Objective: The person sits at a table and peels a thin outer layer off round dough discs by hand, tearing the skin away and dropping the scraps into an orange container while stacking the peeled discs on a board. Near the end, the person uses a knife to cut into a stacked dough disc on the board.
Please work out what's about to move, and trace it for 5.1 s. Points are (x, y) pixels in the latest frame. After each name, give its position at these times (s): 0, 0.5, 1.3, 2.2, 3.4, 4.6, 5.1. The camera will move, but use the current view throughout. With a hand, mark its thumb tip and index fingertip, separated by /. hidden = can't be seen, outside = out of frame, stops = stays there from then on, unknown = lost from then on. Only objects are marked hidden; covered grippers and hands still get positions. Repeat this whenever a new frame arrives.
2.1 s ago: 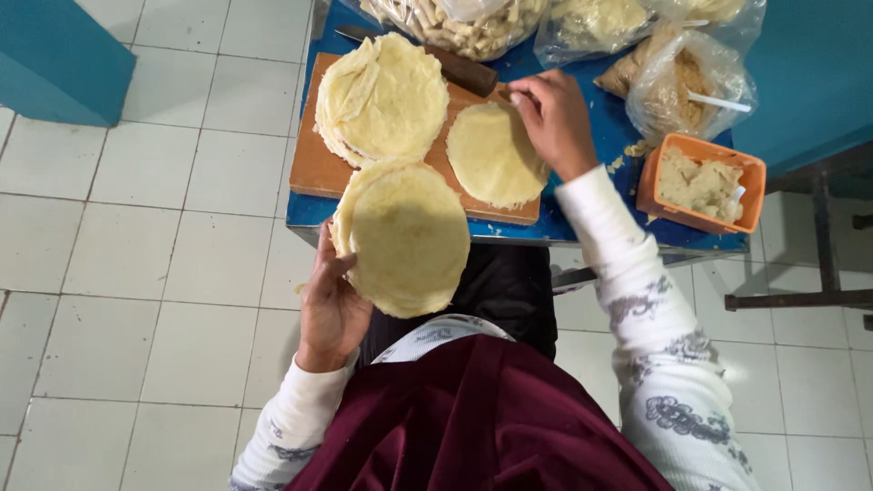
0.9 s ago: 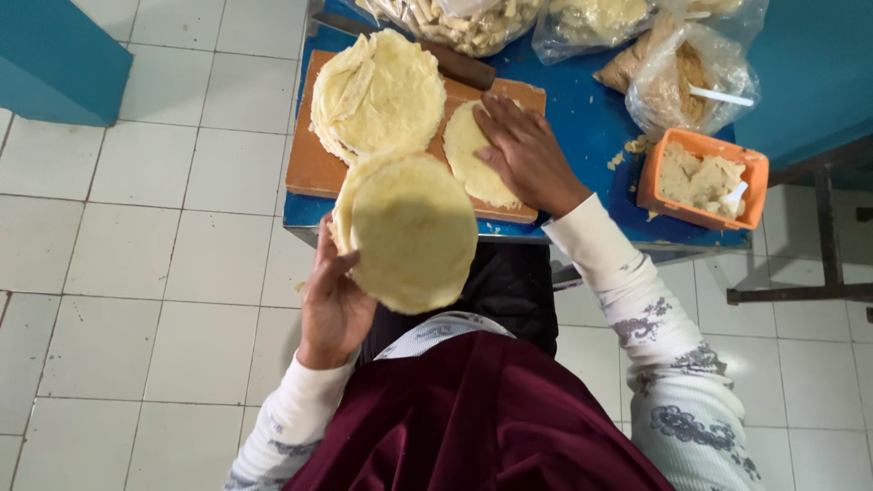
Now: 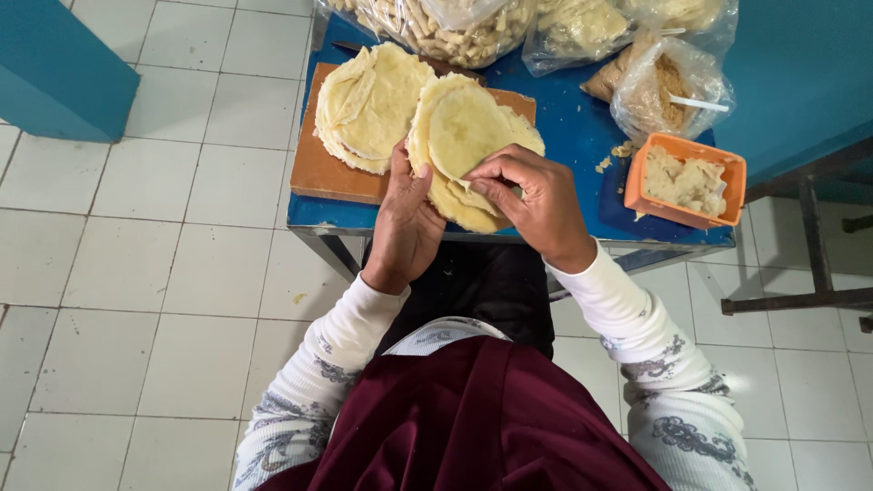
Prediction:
stack of thin round dough wrappers: (461, 150) (471, 156) (519, 188) (492, 206) (425, 212) (407, 240) (426, 229)
thin round dough wrapper: (471, 136) (483, 144) (531, 180) (520, 204) (504, 219) (495, 154) (494, 153)
left hand: (423, 164)/(425, 123) (468, 196)/(449, 128) (508, 223)/(503, 164) (467, 221)/(470, 168) (381, 188)/(390, 160) (351, 242)/(356, 212) (399, 238)/(383, 207)
right hand: (473, 185)/(474, 176) (479, 192)/(470, 176) (509, 213)/(533, 201) (525, 175)/(525, 178) (550, 210)/(526, 198) (489, 201)/(474, 167) (431, 274)/(440, 252)

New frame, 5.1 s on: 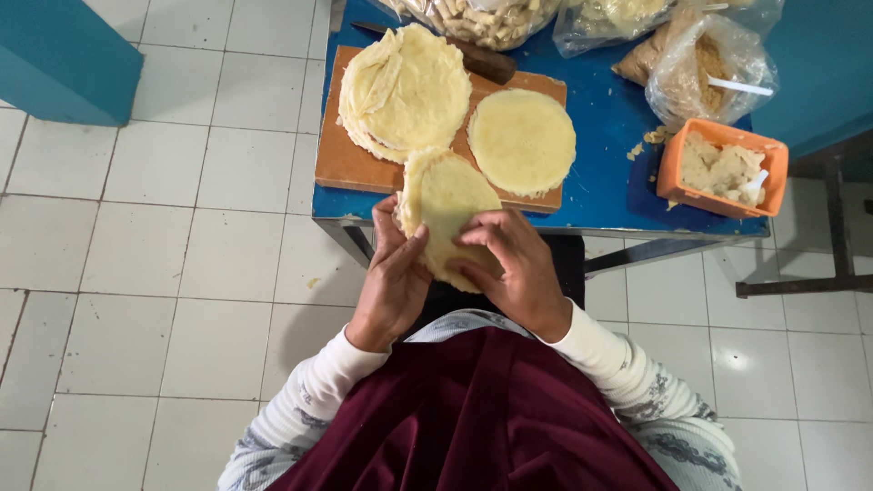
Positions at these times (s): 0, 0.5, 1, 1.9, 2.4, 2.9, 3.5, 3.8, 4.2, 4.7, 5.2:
stack of thin round dough wrappers: (450, 218) (453, 206) (451, 193) (455, 193) (459, 206) (444, 214) (403, 231) (397, 235) (408, 244) (430, 225) (450, 216)
thin round dough wrapper: hidden hidden (465, 170) (473, 182) (485, 194) (485, 213) (513, 245) (644, 169) (517, 125) (520, 134) (521, 136)
left hand: (422, 227)/(406, 196) (453, 216)/(418, 175) (469, 207)/(428, 147) (474, 217)/(446, 158) (456, 221)/(441, 169) (423, 220)/(414, 169) (361, 212)/(367, 167) (353, 224)/(350, 180) (372, 242)/(367, 200) (370, 226)/(376, 198) (418, 217)/(419, 183)
right hand: (455, 263)/(465, 241) (468, 249)/(472, 223) (484, 196)/(474, 196) (485, 205)/(477, 212) (488, 211)/(475, 189) (515, 202)/(494, 189) (574, 234)/(553, 227) (670, 170)/(654, 152) (521, 172)/(505, 143) (499, 192)/(496, 155) (469, 229)/(469, 225)

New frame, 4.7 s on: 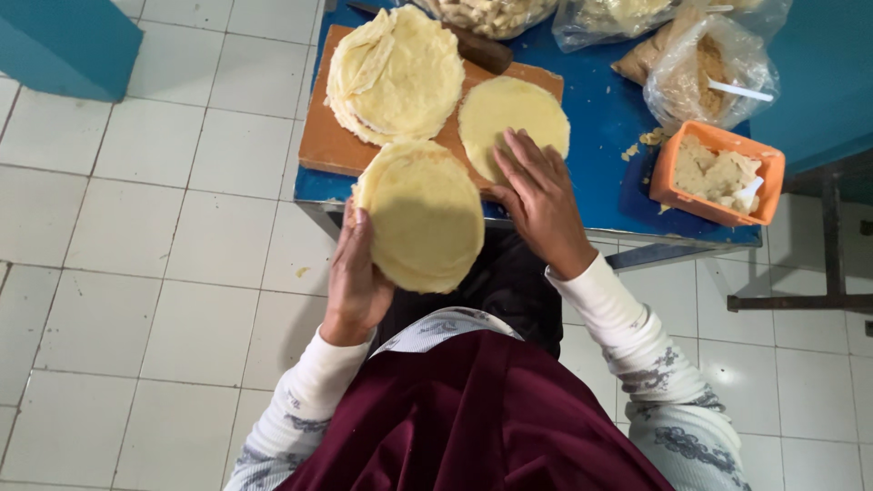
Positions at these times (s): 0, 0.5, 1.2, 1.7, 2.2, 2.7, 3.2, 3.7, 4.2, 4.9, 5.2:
stack of thin round dough wrappers: (419, 217) (438, 209) (426, 209) (399, 228) (402, 229) (413, 226) (432, 208) (441, 205) (441, 205) (432, 209) (429, 216)
thin round dough wrapper: hidden (449, 187) (465, 203) (525, 234) (514, 119) (515, 131) stops
thin round dough wrapper: hidden hidden hidden hidden hidden hidden hidden (453, 201) (462, 206) (485, 190) (494, 210)
left hand: (356, 214)/(365, 187) (405, 207)/(408, 172) (419, 215)/(398, 166) (365, 224)/(355, 183) (351, 235)/(367, 207) (361, 240)/(382, 212) (391, 220)/(408, 183) (415, 210)/(413, 161) (435, 231)/(413, 166) (406, 225)/(400, 173) (396, 221)/(403, 189)
right hand: (491, 187)/(489, 149) (457, 223)/(458, 219) (463, 193)/(455, 176) (581, 211)/(563, 200) (508, 168)/(493, 137) (502, 189)/(503, 145) (438, 233)/(445, 227) (458, 218)/(458, 222) (488, 175)/(478, 179) (514, 147)/(502, 151) (529, 184)/(514, 184)

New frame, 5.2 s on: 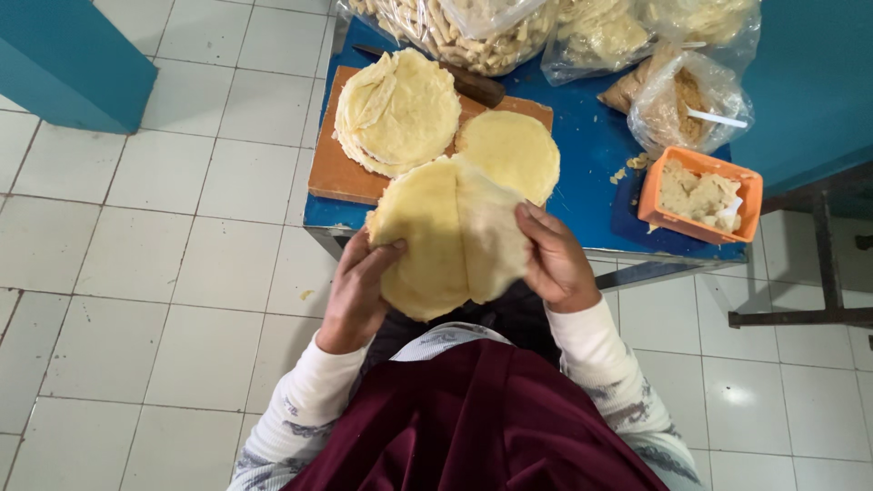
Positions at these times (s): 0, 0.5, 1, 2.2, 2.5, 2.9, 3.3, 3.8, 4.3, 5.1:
stack of thin round dough wrappers: (430, 239) (394, 251) (350, 218) (482, 149) (486, 154) (490, 162) (487, 158) (468, 168) (439, 184) (384, 128)
thin round dough wrapper: (492, 232) (599, 217) (509, 152) (539, 143) (539, 143) hidden hidden hidden hidden hidden
thin round dough wrapper: hidden hidden hidden hidden (495, 140) (501, 138) (507, 142) (521, 158) (541, 193) (512, 162)
left hand: (398, 244)/(405, 213) (346, 259)/(350, 225) (295, 239)/(309, 207) (441, 162)/(470, 138) (447, 161)/(477, 140) (472, 184)/(479, 139) (466, 186)/(473, 141) (433, 187)/(447, 146) (390, 185)/(413, 144) (326, 134)/(348, 105)
right hand: (525, 206)/(511, 206) (663, 192)/(650, 179) (501, 202)/(490, 177) (479, 189)/(488, 176) (491, 173)/(497, 172) (519, 145)/(524, 149) (490, 167)/(509, 141) (545, 152)/(520, 138) (596, 192)/(572, 181) (505, 209)/(486, 174)

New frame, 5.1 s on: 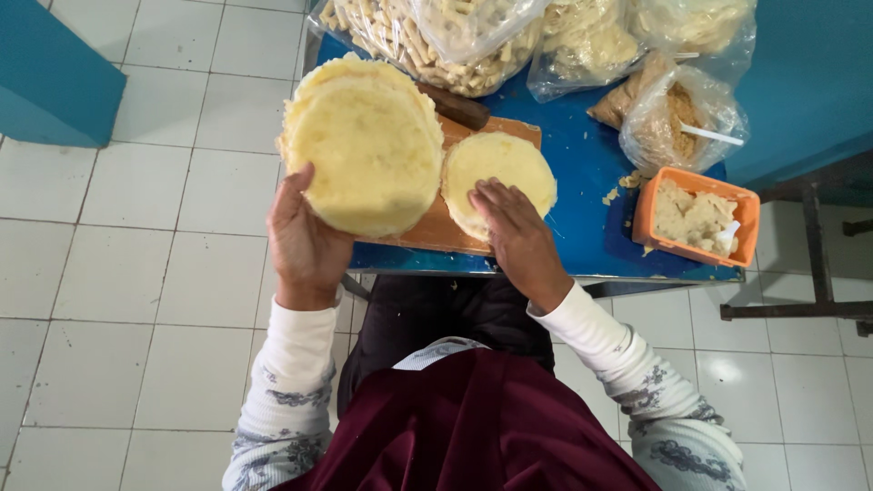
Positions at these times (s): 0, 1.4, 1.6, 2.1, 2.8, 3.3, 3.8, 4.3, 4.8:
stack of thin round dough wrappers: (364, 153) (465, 144) (472, 146) (472, 151) (470, 155) (475, 161) (469, 162) (442, 177) (369, 177)
thin round dough wrapper: (501, 180) (521, 194) stops
thin round dough wrapper: hidden (473, 133) (479, 134) (481, 143) (479, 147) (485, 152) (494, 172) (505, 189) (565, 220)
left hand: (302, 164)/(324, 129) (460, 179)/(472, 146) (455, 188)/(466, 152) (444, 186)/(458, 149) (462, 206)/(463, 156) (453, 201)/(466, 160) (448, 197)/(464, 161) (385, 185)/(416, 160) (300, 199)/(323, 161)
right hand: (495, 225)/(474, 191) (473, 184)/(474, 176) (471, 181)/(473, 179) (459, 198)/(469, 189) (466, 197)/(472, 191) (475, 199)/(478, 201) (496, 172)/(493, 152) (533, 180)/(503, 166) (605, 196)/(583, 183)

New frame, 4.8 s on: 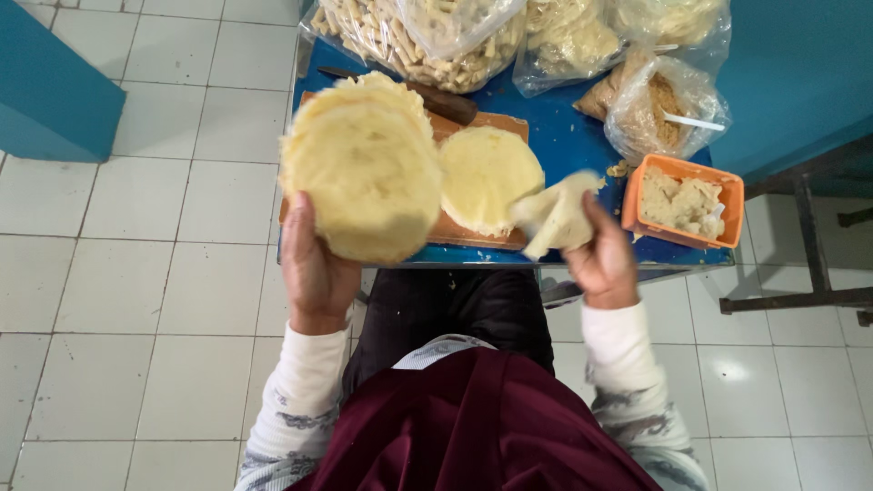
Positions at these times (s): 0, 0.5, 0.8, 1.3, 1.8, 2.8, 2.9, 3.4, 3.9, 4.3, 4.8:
stack of thin round dough wrappers: (363, 175) (337, 169) (367, 148) (432, 145) (433, 159) (394, 182) (361, 173) (332, 160) (382, 153) (436, 143) (447, 146)
thin round dough wrapper: (558, 214) (492, 168) (494, 174) (497, 168) (497, 168) (497, 168) (497, 168) hidden hidden hidden hidden
thin round dough wrapper: hidden hidden hidden (442, 141) (473, 168) (532, 205) (591, 199) (491, 165) (495, 175) (503, 165) (503, 165)
left hand: (296, 197)/(318, 161) (259, 201)/(291, 157) (303, 180)/(340, 141) (425, 183)/(440, 148) (395, 187)/(412, 161) (324, 173)/(345, 156) (294, 170)/(318, 142) (265, 174)/(291, 139) (321, 165)/(355, 134) (392, 156)/(429, 142) (411, 176)/(453, 148)
right hand: (597, 190)/(575, 178) (480, 209)/(470, 180) (465, 230)/(463, 187) (433, 177)/(445, 175) (498, 164)/(474, 154) (603, 198)/(585, 183) (643, 175)/(628, 165) (491, 209)/(476, 188) (484, 227)/(476, 200) (443, 198)/(446, 187) (451, 188)/(457, 179)

